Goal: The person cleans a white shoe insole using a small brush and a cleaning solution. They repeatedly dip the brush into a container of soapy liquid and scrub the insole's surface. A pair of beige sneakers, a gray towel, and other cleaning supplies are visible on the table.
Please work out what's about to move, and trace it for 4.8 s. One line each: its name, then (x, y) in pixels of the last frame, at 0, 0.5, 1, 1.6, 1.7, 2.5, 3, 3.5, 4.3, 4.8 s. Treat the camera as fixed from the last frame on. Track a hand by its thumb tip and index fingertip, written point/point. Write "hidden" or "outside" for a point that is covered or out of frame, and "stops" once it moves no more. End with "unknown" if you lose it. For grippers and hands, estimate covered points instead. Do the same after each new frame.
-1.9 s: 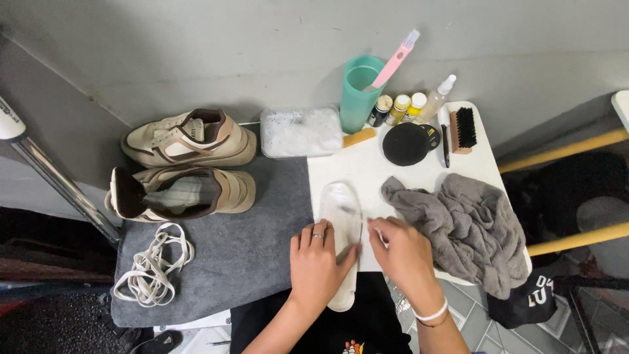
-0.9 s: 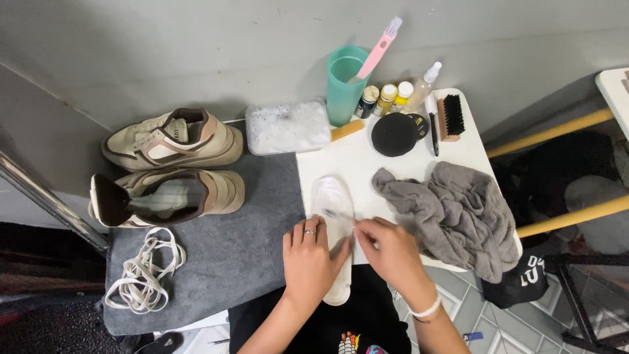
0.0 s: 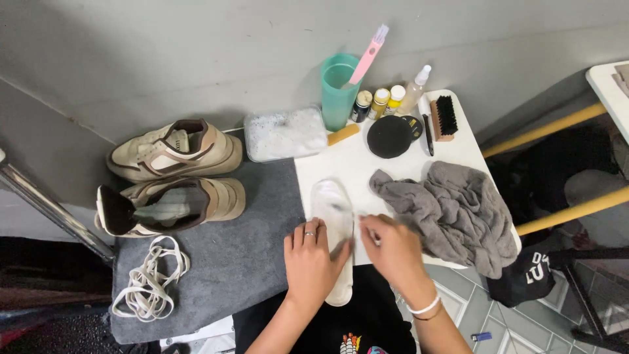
small white toothbrush: (357, 215) (345, 212) (342, 204) (341, 206) (351, 206) (356, 206) (345, 202) (338, 198) (343, 193) (349, 193)
right hand: (363, 228)/(359, 224) (350, 226)/(345, 221) (348, 216)/(343, 213) (347, 217)/(341, 212) (358, 218)/(353, 212) (361, 217)/(358, 215) (350, 214)/(346, 209) (344, 209)/(340, 202) (349, 205)/(346, 202) (354, 202)/(351, 199)

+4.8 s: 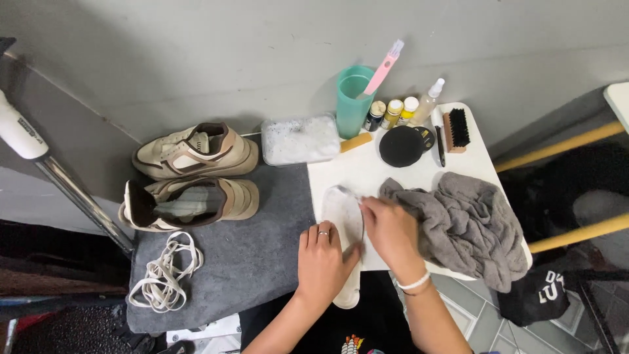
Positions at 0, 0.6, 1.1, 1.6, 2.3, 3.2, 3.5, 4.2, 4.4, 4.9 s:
right hand: (364, 208)/(361, 204) (360, 210)/(357, 207) (368, 216)/(364, 212) (367, 221)/(362, 219) (369, 208)/(366, 203) (363, 207)/(360, 207) (359, 212)/(356, 210) (372, 216)/(370, 216) (366, 221)/(361, 221) (362, 218)/(358, 216)

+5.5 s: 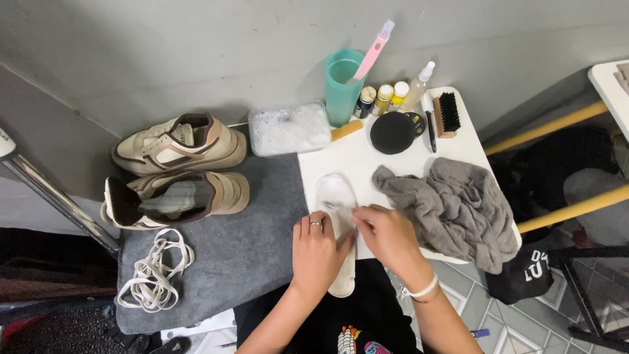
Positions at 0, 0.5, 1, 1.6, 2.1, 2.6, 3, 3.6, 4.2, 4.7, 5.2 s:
small white toothbrush: (351, 208) (351, 202) (365, 207) (365, 209) (368, 214) (362, 212) (363, 199) (357, 216) (356, 198) (363, 197) (348, 200)
right hand: (358, 220)/(353, 217) (356, 210)/(352, 213) (373, 218)/(367, 218) (373, 223)/(368, 223) (376, 227)/(370, 228) (373, 226)/(367, 225) (369, 212)/(366, 209) (364, 231)/(359, 233) (363, 211)/(359, 209) (370, 212)/(364, 209) (356, 213)/(351, 209)

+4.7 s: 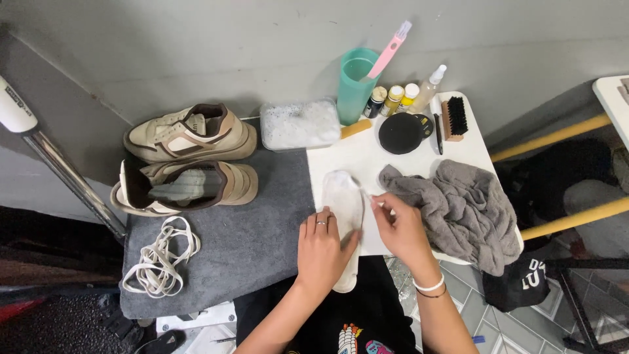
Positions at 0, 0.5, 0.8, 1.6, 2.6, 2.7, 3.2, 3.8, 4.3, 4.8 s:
small white toothbrush: (370, 195) (355, 197) (355, 201) (349, 197) (320, 158) (322, 160) (301, 157) (310, 167) (313, 155) (300, 153)
left hand: (357, 232)/(332, 217) (357, 231)/(332, 216) (358, 231)/(332, 216) (356, 231)/(332, 216) (353, 232)/(332, 214) (350, 233)/(333, 213) (354, 234)/(334, 226) (348, 231)/(336, 229) (349, 233)/(336, 225) (348, 236)/(337, 230)
right hand: (376, 209)/(370, 206) (362, 210)/(357, 206) (361, 212)/(356, 212) (355, 203)/(350, 205) (342, 191)/(326, 158) (343, 195)/(329, 160) (306, 166)/(299, 155) (317, 177)/(311, 168) (334, 179)/(317, 157) (314, 169)/(304, 151)

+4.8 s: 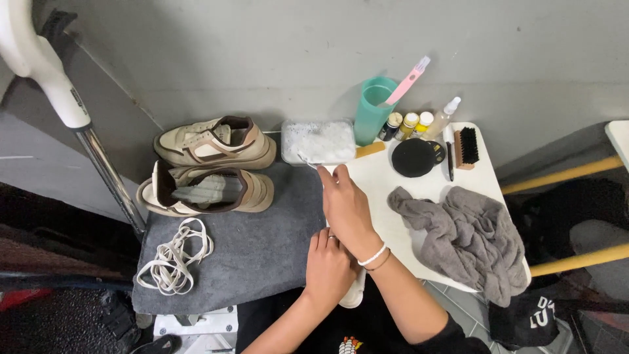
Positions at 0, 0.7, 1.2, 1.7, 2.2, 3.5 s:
small white toothbrush: (316, 168) (321, 170) (332, 134) (332, 137) (377, 200) (370, 200)
left hand: (355, 253)/(345, 246) (361, 251)/(343, 236) stops
right hand: (328, 184)/(320, 167) (319, 175)/(316, 161) (346, 141)/(350, 152) (340, 142)/(335, 151) (384, 208)/(375, 198) (375, 210)/(368, 202)

